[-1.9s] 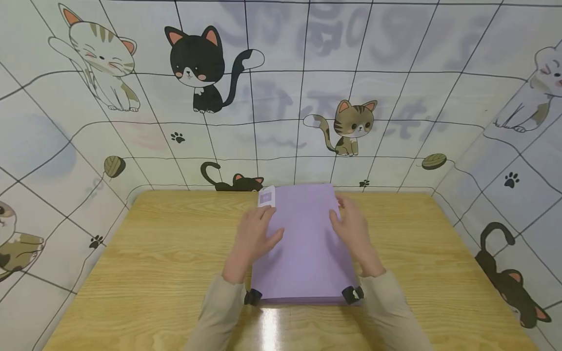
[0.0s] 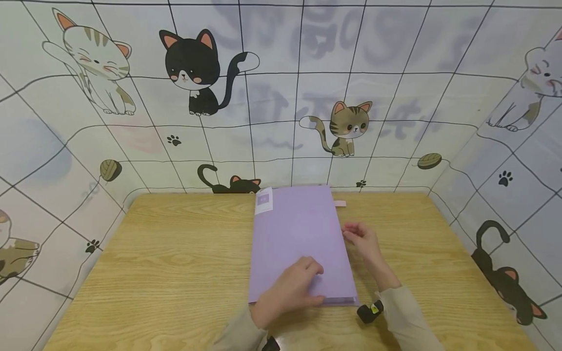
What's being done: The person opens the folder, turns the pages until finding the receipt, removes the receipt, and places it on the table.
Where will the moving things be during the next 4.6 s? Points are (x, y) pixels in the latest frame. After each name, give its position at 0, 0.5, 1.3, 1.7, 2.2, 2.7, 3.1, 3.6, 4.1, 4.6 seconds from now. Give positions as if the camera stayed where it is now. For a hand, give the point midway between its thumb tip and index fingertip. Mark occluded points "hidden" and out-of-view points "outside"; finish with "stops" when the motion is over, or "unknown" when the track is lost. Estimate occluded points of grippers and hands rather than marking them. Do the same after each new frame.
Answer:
purple folder: (300, 244) (300, 244) (299, 241) (298, 241) (290, 240) (277, 241) (266, 245) (259, 245) (255, 246) (254, 247)
left hand: (327, 286) (325, 291) (322, 288) (315, 284) (299, 276) (268, 270) (231, 269) (188, 272) (162, 281) (153, 287)
right hand: (350, 229) (348, 232) (343, 236) (340, 238) (334, 239) stops

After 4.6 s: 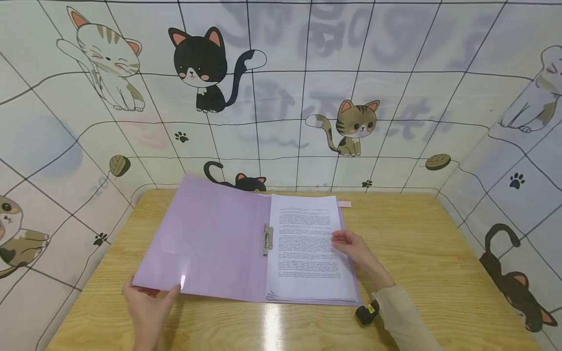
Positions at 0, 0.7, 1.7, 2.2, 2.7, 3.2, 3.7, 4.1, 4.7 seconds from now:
left hand: (159, 281) (180, 280) (205, 275) (212, 270) (216, 268) (219, 269) stops
right hand: (336, 240) (336, 239) (337, 235) (337, 234) (336, 220) (342, 196) (338, 191) stops

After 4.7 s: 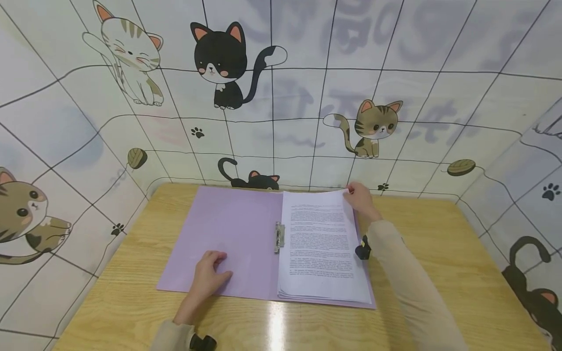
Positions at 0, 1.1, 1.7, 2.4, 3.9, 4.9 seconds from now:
printed white page: (321, 244) (321, 241) (322, 241) (321, 237) (303, 229) (287, 224)
left hand: (232, 266) (232, 267) (232, 267) (232, 267) (238, 256) (294, 245)
right hand: (350, 192) (352, 207) (352, 219) (345, 218) (308, 205) (287, 204)

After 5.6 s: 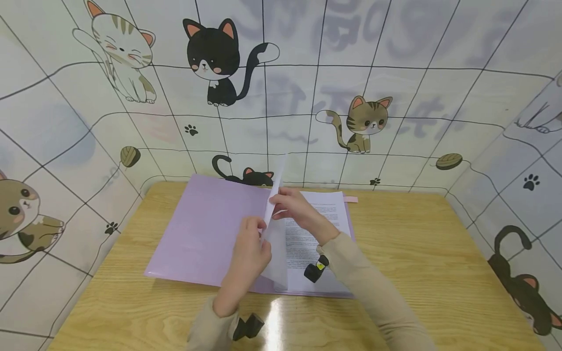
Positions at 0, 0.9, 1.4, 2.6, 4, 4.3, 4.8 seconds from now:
printed white page: (276, 225) (256, 226) (249, 231) stops
left hand: (266, 236) (229, 239) (219, 245) (224, 255) stops
right hand: (273, 201) (280, 202) (297, 202) (314, 204) (336, 187) stops

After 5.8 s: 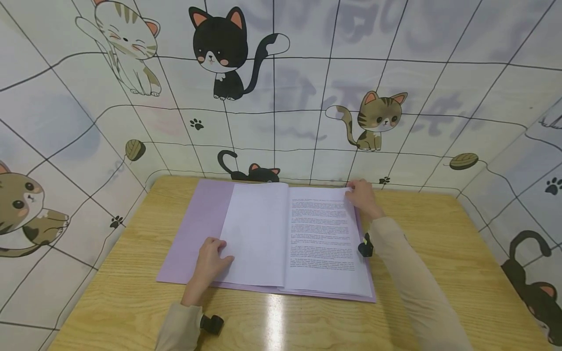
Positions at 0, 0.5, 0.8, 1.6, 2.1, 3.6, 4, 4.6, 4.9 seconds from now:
printed white page: (322, 237) (322, 237) (322, 237) (322, 234) (322, 233) (320, 226) (315, 225) (308, 222) (306, 221)
left hand: (232, 252) (232, 253) (232, 253) (231, 253) (231, 253) (233, 252) (235, 250) (250, 247) (266, 249)
right hand: (352, 188) (353, 189) (353, 189) (350, 201) (349, 211) (338, 202) (330, 196) (318, 193) (313, 190)

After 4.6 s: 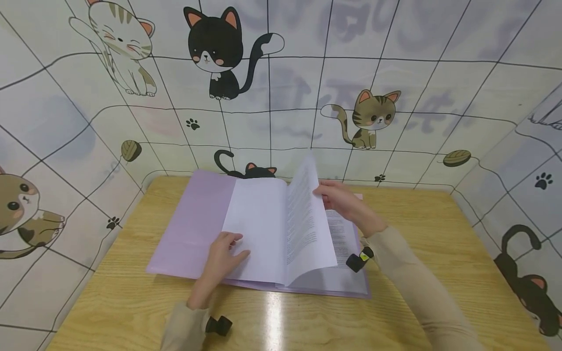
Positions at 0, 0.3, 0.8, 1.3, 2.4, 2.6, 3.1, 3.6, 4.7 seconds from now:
printed white page: (305, 220) (303, 219) (299, 217) (293, 214) (277, 223) (269, 223) (258, 226) (255, 230) (253, 231)
left hand: (248, 245) (263, 247) (290, 242) (302, 232) (262, 230) (249, 233) (230, 241) (226, 246) (228, 253)
right hand: (314, 191) (309, 189) (302, 187) (294, 189) (297, 191) (301, 191) (310, 191) (320, 191) (340, 182)

